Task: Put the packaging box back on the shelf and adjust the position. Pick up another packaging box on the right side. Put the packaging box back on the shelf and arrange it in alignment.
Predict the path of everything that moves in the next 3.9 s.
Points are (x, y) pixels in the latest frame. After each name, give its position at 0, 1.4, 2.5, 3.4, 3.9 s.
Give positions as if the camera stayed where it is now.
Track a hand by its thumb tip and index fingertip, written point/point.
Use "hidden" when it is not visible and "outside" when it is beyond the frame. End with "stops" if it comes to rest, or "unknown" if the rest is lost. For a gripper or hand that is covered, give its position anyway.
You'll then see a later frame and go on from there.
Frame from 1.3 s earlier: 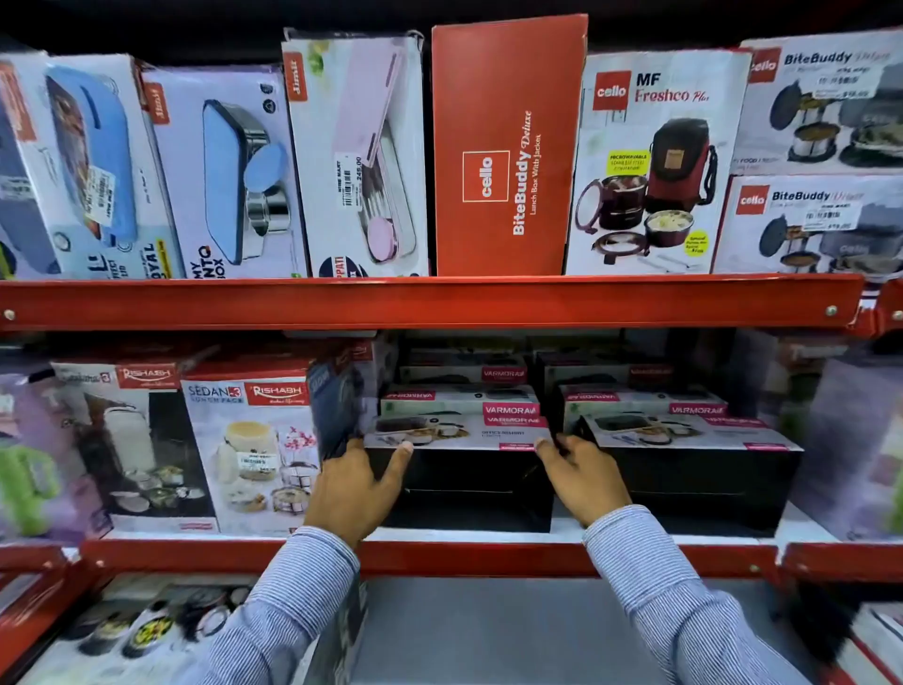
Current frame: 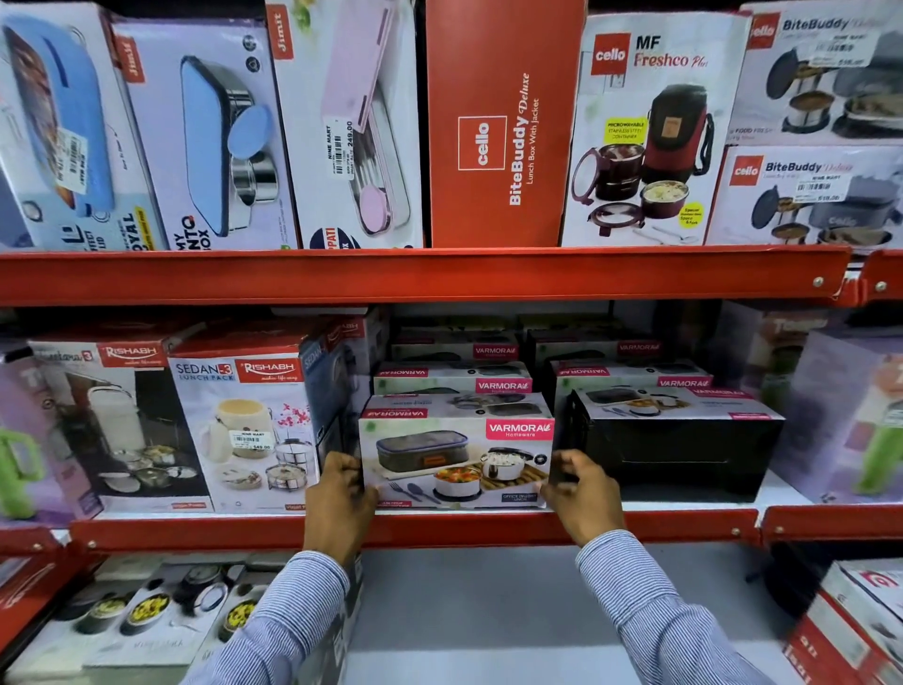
Varmora lunch box carton: (674, 443) (674, 443) (684, 442) (681, 426) (663, 449)
left hand: (378, 488)/(361, 471) (432, 473)/(408, 443) (652, 430)/(597, 430) (625, 453)/(596, 422) (598, 483)/(580, 461)
right hand: (537, 489)/(549, 459) (601, 484)/(609, 439) (770, 419)/(762, 407) (771, 471)/(776, 436) (763, 500)/(763, 461)

